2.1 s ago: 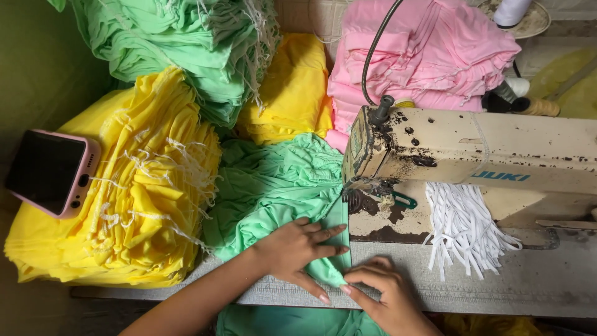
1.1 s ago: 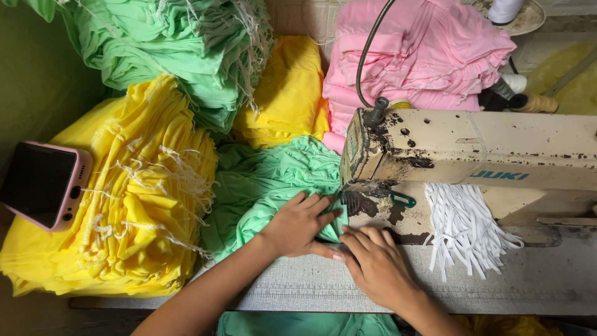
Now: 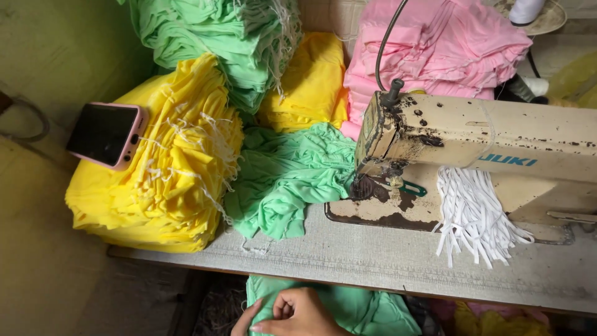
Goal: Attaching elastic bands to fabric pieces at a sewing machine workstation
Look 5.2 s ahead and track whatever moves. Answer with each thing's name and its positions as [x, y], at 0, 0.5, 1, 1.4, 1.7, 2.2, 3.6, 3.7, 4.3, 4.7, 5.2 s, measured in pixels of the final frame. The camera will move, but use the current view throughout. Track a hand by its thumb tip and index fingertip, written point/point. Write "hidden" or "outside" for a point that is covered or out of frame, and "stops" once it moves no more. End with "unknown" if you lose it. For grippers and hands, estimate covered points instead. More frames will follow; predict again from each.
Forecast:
mint green fabric piece: [340, 308] [278, 314] [351, 300] [350, 297] [348, 297] [404, 297] [357, 242] [357, 259] stops
white elastic band: hidden hidden hidden hidden hidden hidden hidden [444, 183] [438, 236] [378, 256] [359, 221]
left hand: [257, 307]/[267, 302] [255, 304]/[243, 288] [343, 285]/[345, 292] [333, 287]/[319, 258] [338, 283]/[337, 289] [368, 280]/[365, 290] [344, 184]/[342, 181] [336, 170]/[332, 174] [359, 196]/[360, 201] [357, 250]/[348, 264] [259, 203]/[256, 220]
right hand: [253, 328]/[274, 325] [303, 294]/[298, 296] [380, 269]/[367, 268] [368, 271]/[364, 266] [380, 289]/[371, 280] [436, 250]/[429, 223] [404, 186]/[405, 181] [435, 185]/[440, 181] [443, 234]/[437, 230] [412, 267]/[401, 257] [450, 245]/[446, 233]

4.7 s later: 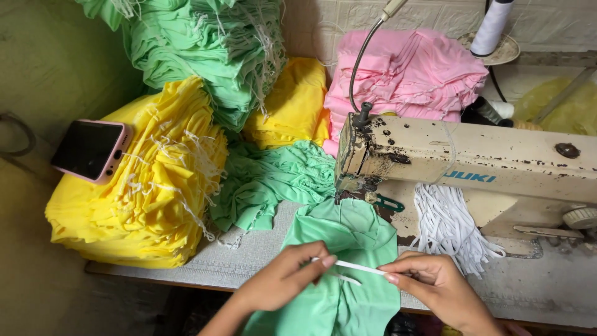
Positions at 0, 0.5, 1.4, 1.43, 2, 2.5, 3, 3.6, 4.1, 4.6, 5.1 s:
white elastic band: [354, 267] [337, 233] [341, 273] [341, 273] [352, 261] [342, 260] [348, 249] [345, 251] [347, 260] [348, 260] [347, 253]
left hand: [332, 260]/[324, 275] [239, 216]/[237, 233] [334, 252]/[338, 255] [334, 251]/[339, 255] [340, 250]/[340, 261] [345, 243]/[345, 242] [337, 211]/[338, 212] [333, 215]/[332, 214] [339, 231]/[341, 230] [336, 232]/[335, 227] [334, 226]/[339, 223]
right hand: [388, 278]/[378, 268] [426, 256]/[422, 245] [358, 270]/[356, 269] [355, 269]/[354, 269] [349, 264]/[352, 253] [353, 245]/[352, 243] [347, 215]/[344, 212] [344, 219]/[342, 216] [352, 235]/[347, 233] [350, 236]/[347, 232] [349, 229]/[346, 224]

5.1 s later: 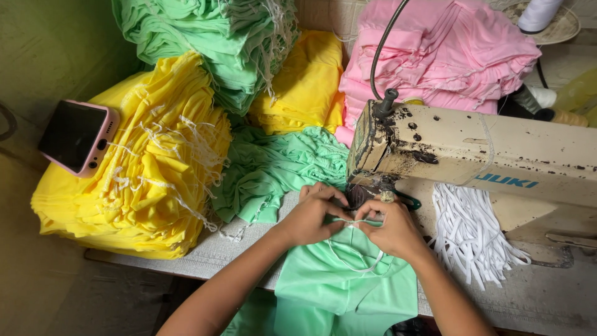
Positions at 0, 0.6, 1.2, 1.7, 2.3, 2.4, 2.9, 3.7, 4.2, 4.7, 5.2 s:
mint green fabric piece: [347, 282] [346, 281] [340, 262] [341, 260] [343, 262] [343, 262] [343, 263] [342, 262] [318, 241] [308, 242] [308, 241]
white elastic band: [356, 257] [354, 250] [349, 219] [350, 217] [367, 212] [369, 212] [369, 215] [370, 214] [343, 214] [334, 209] [331, 211]
dark green thread snips: [408, 201] [408, 201] [408, 201] [408, 201] [408, 201] [408, 201] [408, 201] [408, 201] [408, 201] [408, 201] [395, 196]
left hand: [343, 227]/[349, 223] [334, 229]/[343, 225] [337, 195]/[335, 196] [338, 191]/[339, 194] [385, 231]/[352, 187] [383, 233]/[352, 190] [383, 241]/[354, 194] [380, 246]/[354, 196] [315, 231]/[352, 202] [308, 217]/[346, 201] [334, 181]/[326, 171]
right hand: [360, 231]/[357, 225] [379, 241]/[359, 229] [375, 218]/[354, 202] [374, 215]/[353, 197] [465, 229]/[461, 209] [533, 241]/[533, 223] [532, 274]/[540, 245] [517, 271]/[569, 237] [519, 270]/[572, 236] [458, 232]/[454, 212] [395, 217]/[391, 201]

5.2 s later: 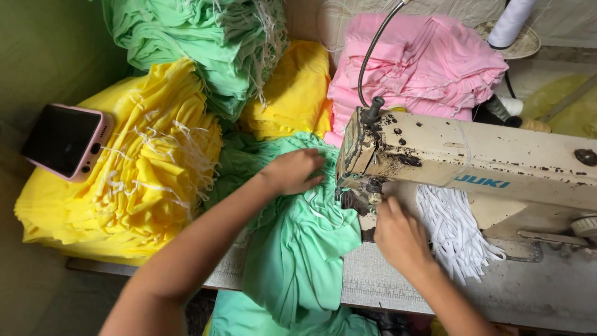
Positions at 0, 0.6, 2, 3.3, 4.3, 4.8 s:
mint green fabric piece: [300, 245] [302, 246] [279, 242] [273, 258] [273, 219] [259, 219]
dark green thread snips: [383, 199] [386, 210] [398, 200] stops
left hand: [324, 185]/[317, 175] [333, 179]/[326, 169] [319, 235]/[321, 223] outside/[311, 328] [312, 268]/[335, 231] [326, 244]/[323, 207]
right hand: [383, 219]/[379, 204] [375, 224]/[362, 193] outside/[330, 324] [337, 327]/[340, 331] [337, 275]/[335, 261] [337, 231]/[335, 226]

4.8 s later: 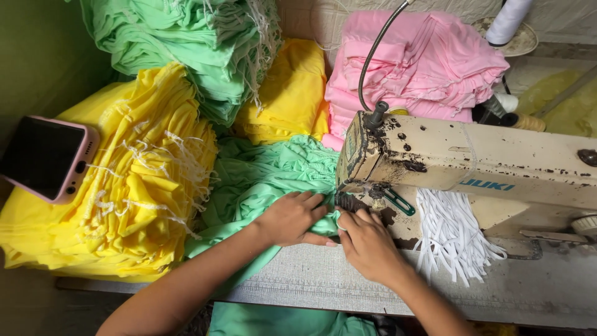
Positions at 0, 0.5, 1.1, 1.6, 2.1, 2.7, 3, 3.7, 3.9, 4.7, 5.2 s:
mint green fabric piece: [261, 224] [280, 239] [290, 264] [282, 270] [277, 246] [281, 220] [269, 216] [283, 224] [306, 246] [302, 247] [298, 241]
left hand: [332, 248]/[326, 209] [358, 297]/[323, 270] outside/[341, 301] outside/[331, 326] [338, 309]/[355, 266] [327, 278]/[338, 236] [338, 257]/[335, 214] [357, 261]/[313, 257] [307, 227]/[298, 226] outside/[333, 283] outside/[368, 291]
right hand: [342, 233]/[338, 228] [327, 330]/[329, 294] [372, 316]/[373, 315] [352, 331]/outside [343, 317]/[342, 319] [344, 278]/[342, 269] [347, 252]/[341, 242] [338, 290]/[340, 291] [364, 276]/[365, 282] outside/[354, 332] outside

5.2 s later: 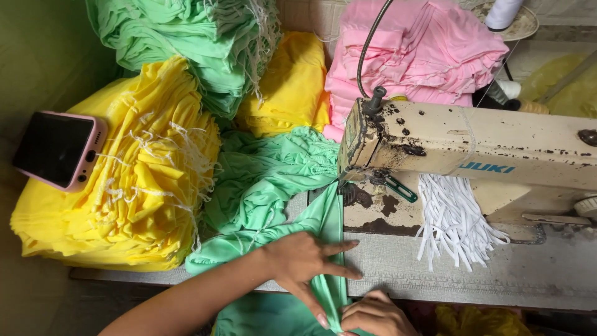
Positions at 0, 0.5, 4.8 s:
mint green fabric piece: [294, 231] [284, 218] [256, 249]
mint green fabric piece: [271, 317] [271, 317] outside
left hand: [316, 325]/[362, 278] [299, 305]/[337, 258] outside
right hand: outside/[345, 333] [335, 296]/[336, 293] [390, 325]/[363, 305]

